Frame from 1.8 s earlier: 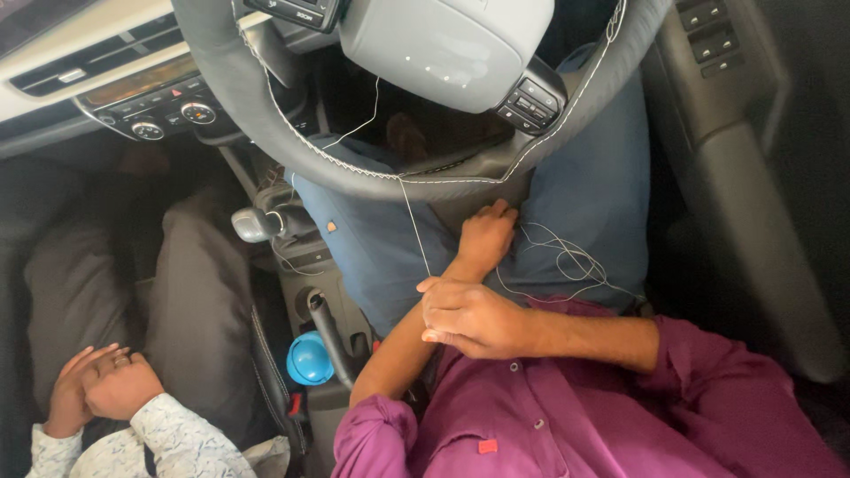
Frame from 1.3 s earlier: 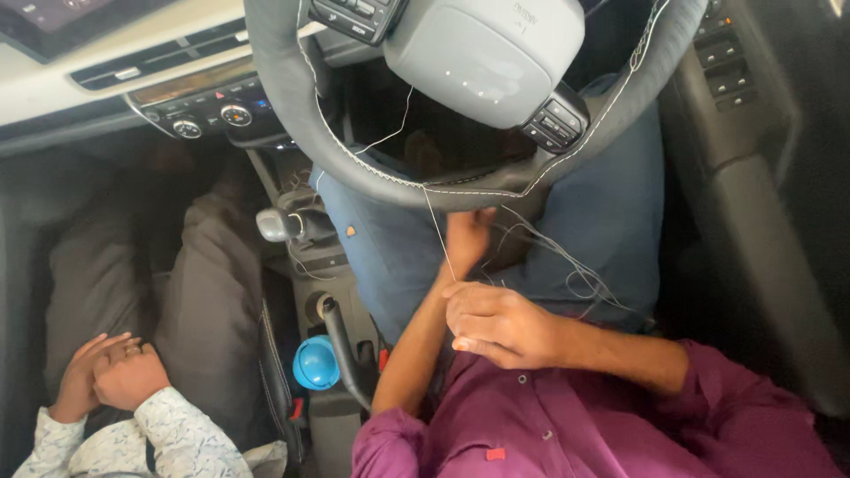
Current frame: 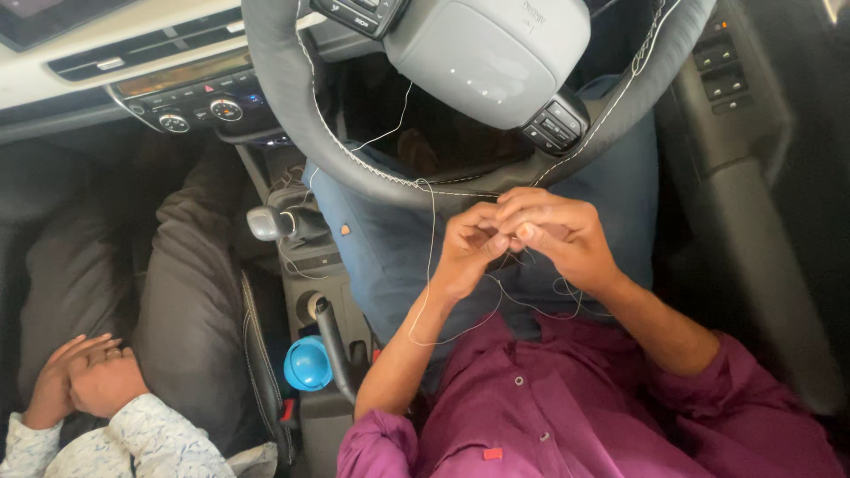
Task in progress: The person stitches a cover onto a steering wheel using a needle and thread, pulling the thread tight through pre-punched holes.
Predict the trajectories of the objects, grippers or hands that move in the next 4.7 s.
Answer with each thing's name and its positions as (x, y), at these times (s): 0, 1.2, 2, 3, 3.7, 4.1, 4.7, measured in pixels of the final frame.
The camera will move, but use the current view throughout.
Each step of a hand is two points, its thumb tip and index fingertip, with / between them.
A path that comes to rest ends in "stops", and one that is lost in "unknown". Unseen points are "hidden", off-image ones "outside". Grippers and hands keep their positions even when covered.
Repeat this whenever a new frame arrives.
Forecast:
white thread: (458, 332) (443, 268) (424, 256) (475, 241) stops
metal sewing needle: (494, 198) (453, 206) (428, 196) (503, 196) (488, 189) (476, 186) hidden
left hand: (507, 234)/(513, 215) (415, 264)/(420, 288) (309, 185)/(303, 149) (406, 207)/(429, 177) (459, 171)/(477, 168) (470, 170)/(468, 179) (466, 166)/(467, 168)
right hand: (520, 231)/(507, 231) (461, 222)/(463, 207) (427, 208)/(433, 201) (517, 190)/(508, 188) (504, 191)/(496, 184) (485, 193)/(481, 186) (511, 210)/(514, 203)

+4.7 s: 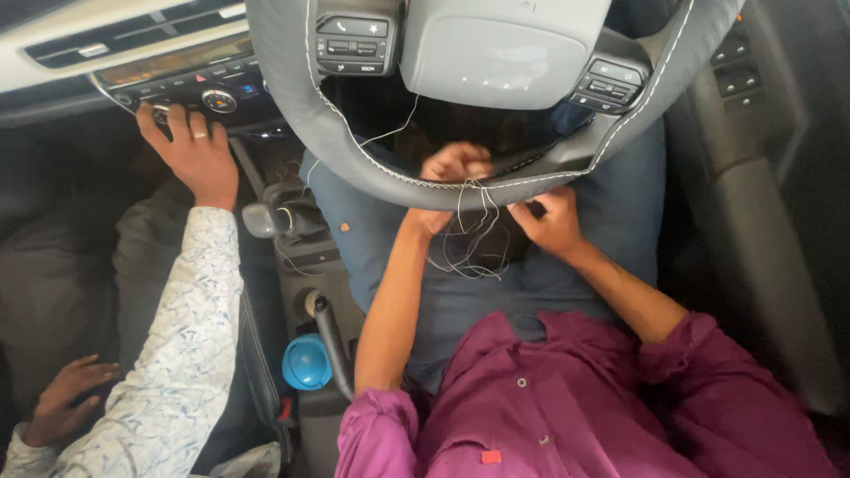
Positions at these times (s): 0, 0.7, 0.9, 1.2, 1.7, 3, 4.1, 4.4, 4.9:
white thread: (471, 236) (480, 213) (475, 204) (472, 206) (484, 206) (477, 194) (460, 174) (455, 167) (438, 183)
left hand: (465, 163)/(467, 165) (385, 103)/(396, 115) (446, 132)/(448, 145) (445, 131)/(425, 158) (455, 180)/(453, 166) (431, 133)/(424, 157) (446, 127)/(434, 136) (400, 168)/(389, 151) (420, 161)/(430, 125)
right hand: (512, 207)/(515, 200) (461, 177)/(453, 177) (473, 128)/(479, 134) (468, 162)/(471, 139) (468, 139)/(470, 140) (449, 172)/(453, 161) (455, 148)/(457, 153) (492, 224)/(482, 196) (441, 170)/(441, 158)

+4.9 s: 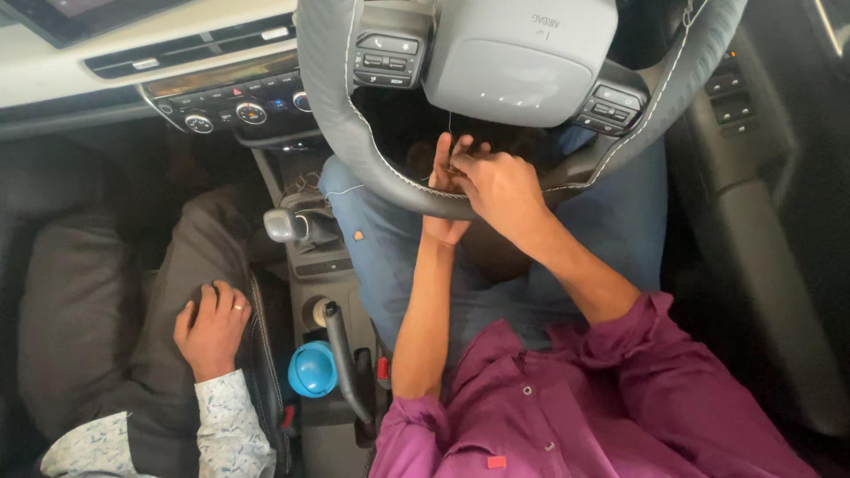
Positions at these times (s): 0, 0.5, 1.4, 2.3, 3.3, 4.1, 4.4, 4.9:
white thread: (454, 190) (477, 224) (477, 204) (500, 213) (503, 210) (504, 211) (503, 212) (495, 208)
metal sewing needle: hidden (445, 257) (497, 196) (487, 191) hidden hidden hidden hidden
left hand: (438, 169)/(448, 136) (464, 161)/(458, 178) (470, 176)/(474, 173) (487, 176)/(482, 187) (467, 168)/(497, 190) (465, 167)/(495, 190) (460, 174)/(492, 192) (426, 177)/(440, 198)
right hand: (457, 178)/(458, 167) (459, 255)/(459, 246) (499, 210)/(508, 212) (498, 198)/(493, 184) (514, 190)/(502, 182) stops

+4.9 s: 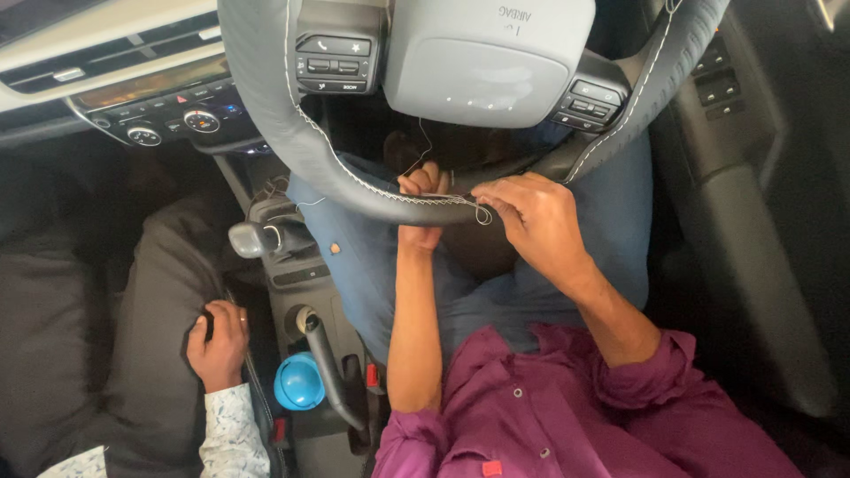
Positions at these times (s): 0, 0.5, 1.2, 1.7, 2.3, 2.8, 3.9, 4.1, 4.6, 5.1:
white thread: (475, 208) (475, 205) (471, 207) (467, 212) (461, 206) (463, 200) (458, 193) (458, 193) (459, 187) (456, 183)
left hand: (403, 179)/(419, 198) (402, 173)/(427, 183) (413, 184)/(434, 189) (415, 196)/(430, 195) (409, 214)/(428, 195) (332, 204)/(340, 175) (426, 141)/(434, 154) (426, 125)/(435, 140) (465, 139)/(458, 144) (447, 130)/(445, 140)
right hand: (490, 194)/(480, 186) (484, 189)/(476, 184) (484, 203)/(474, 193) (482, 198)/(472, 187) (479, 206)/(465, 196) (482, 224)/(465, 204) (474, 241)/(471, 238) (484, 195)/(478, 189) (470, 120)/(469, 112) (454, 137)/(450, 124)

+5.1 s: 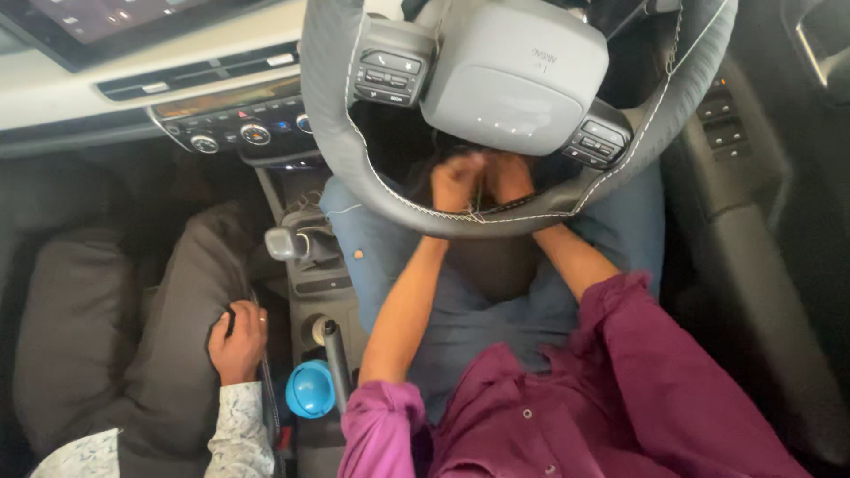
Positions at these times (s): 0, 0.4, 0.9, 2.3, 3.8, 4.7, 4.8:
white thread: (477, 207) (472, 217) (486, 225) (477, 214) (566, 324) (559, 275) (562, 277)
left hand: (473, 158)/(470, 167) (458, 157)/(453, 167) (467, 163)/(464, 175) (472, 172)/(460, 193) (595, 415)/(619, 392) (446, 217)/(439, 199) (438, 209)/(432, 198)
right hand: (479, 165)/(476, 153) (468, 183)/(464, 169) (476, 180)/(471, 161) (476, 208)/(476, 183) (669, 309)/(667, 305) outside outside

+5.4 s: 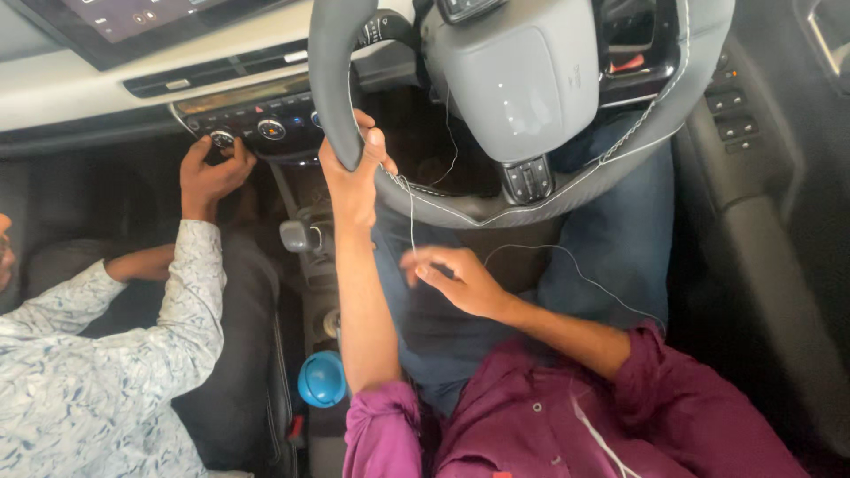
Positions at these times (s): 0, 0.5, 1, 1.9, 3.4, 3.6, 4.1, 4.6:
steering wheel with gray cover: (518, 69) (528, 59) (527, 69) (521, 51) (516, 82) stops
white thread: (498, 252) (500, 251) (465, 258) (477, 240) (547, 293) (553, 304) (550, 301) (490, 304)
left hand: (381, 133)/(373, 127) (376, 97)/(367, 90) (381, 104)/(373, 99) (367, 147)/(381, 94) (526, 235)/(540, 241) (524, 238)/(539, 250) (516, 239)/(533, 242) (484, 248)/(490, 257)
right hand: (423, 275)/(413, 255) (477, 160)/(469, 137) (475, 273)/(450, 265) (466, 167)/(460, 189) (607, 410)/(594, 352) (652, 449)/(650, 439) (651, 412)/(670, 437) (513, 228)/(512, 218)

